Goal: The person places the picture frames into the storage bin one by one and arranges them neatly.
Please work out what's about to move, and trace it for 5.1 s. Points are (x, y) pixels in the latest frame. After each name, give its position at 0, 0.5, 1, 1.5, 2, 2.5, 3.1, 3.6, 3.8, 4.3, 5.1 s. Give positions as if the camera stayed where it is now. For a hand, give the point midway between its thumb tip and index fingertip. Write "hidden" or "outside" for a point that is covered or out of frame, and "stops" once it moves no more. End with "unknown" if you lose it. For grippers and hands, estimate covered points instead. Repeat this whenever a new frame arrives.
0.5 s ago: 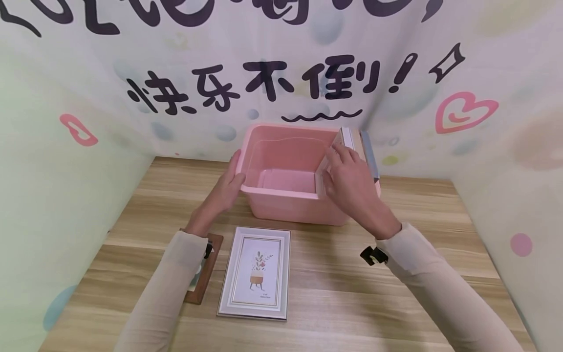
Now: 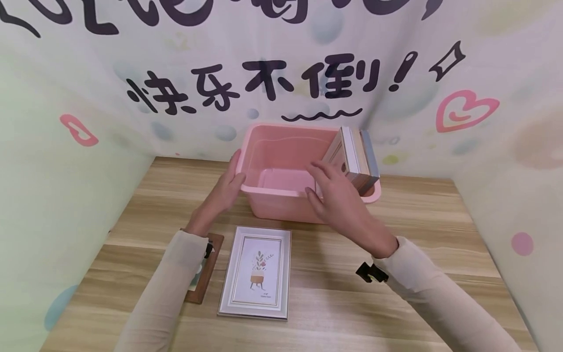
white picture frame with potted plant print: (257, 272) (257, 272) (257, 272) (257, 272) (257, 272) (257, 272) (259, 274) (262, 275) (264, 276) (267, 272) (273, 260)
right hand: (306, 177) (292, 193) (281, 209) (276, 223) (270, 234) (269, 236) (272, 236) (276, 237) (276, 235) (276, 233) (279, 224)

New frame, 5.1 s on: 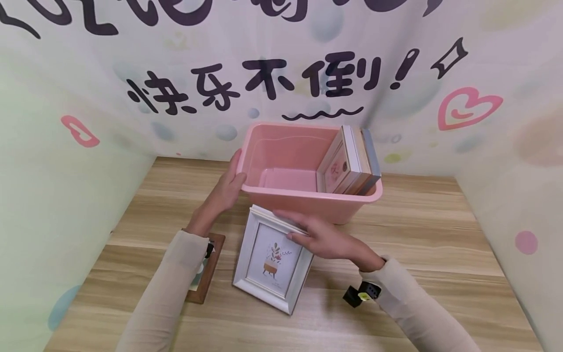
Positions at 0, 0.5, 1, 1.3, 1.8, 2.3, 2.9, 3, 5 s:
white picture frame with potted plant print: (274, 260) (286, 235) (299, 207) (308, 193) (317, 171) (327, 152) (330, 132) (330, 132) (316, 160)
right hand: (280, 224) (299, 199) (319, 172) (332, 158) (345, 137) (359, 117) (358, 102) (355, 103) (315, 148)

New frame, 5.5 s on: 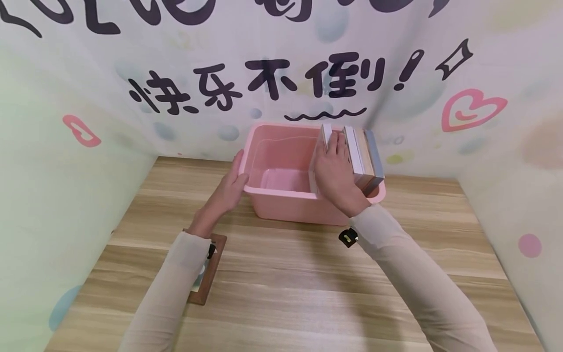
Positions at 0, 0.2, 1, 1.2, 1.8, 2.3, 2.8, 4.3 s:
white picture frame with potted plant print: (322, 162) (324, 162) (329, 162) stops
left hand: (244, 160) (243, 160) (244, 159) (245, 159) (244, 159) (244, 160) (239, 160) (214, 239)
right hand: (321, 148) (321, 147) (329, 150) (327, 149) (354, 163) (362, 168) stops

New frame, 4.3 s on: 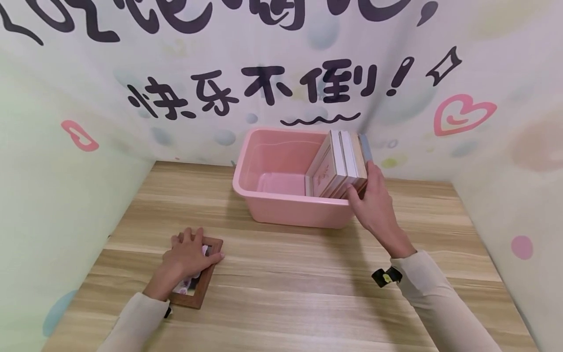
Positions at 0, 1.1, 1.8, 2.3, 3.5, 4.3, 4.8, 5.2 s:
small brown wooden picture frame: (194, 273) (198, 239) (201, 200) (200, 166) (272, 128) (300, 133) (305, 126) (321, 122)
left hand: (210, 242) (212, 212) (210, 178) (208, 143) (277, 111) (305, 121) (310, 113) (325, 110)

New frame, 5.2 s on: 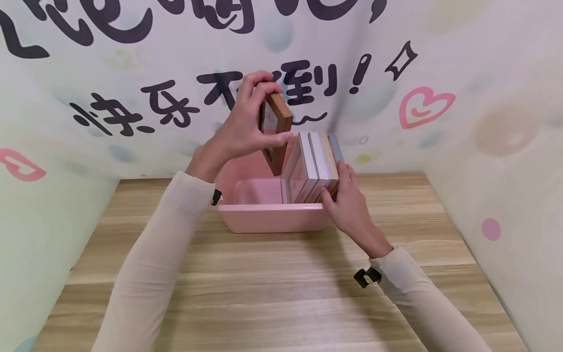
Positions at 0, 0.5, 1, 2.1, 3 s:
small brown wooden picture frame: (275, 131) (286, 142) (292, 140) (284, 170) (287, 180)
left hand: (285, 115) (295, 130) (301, 128) (292, 166) (289, 177)

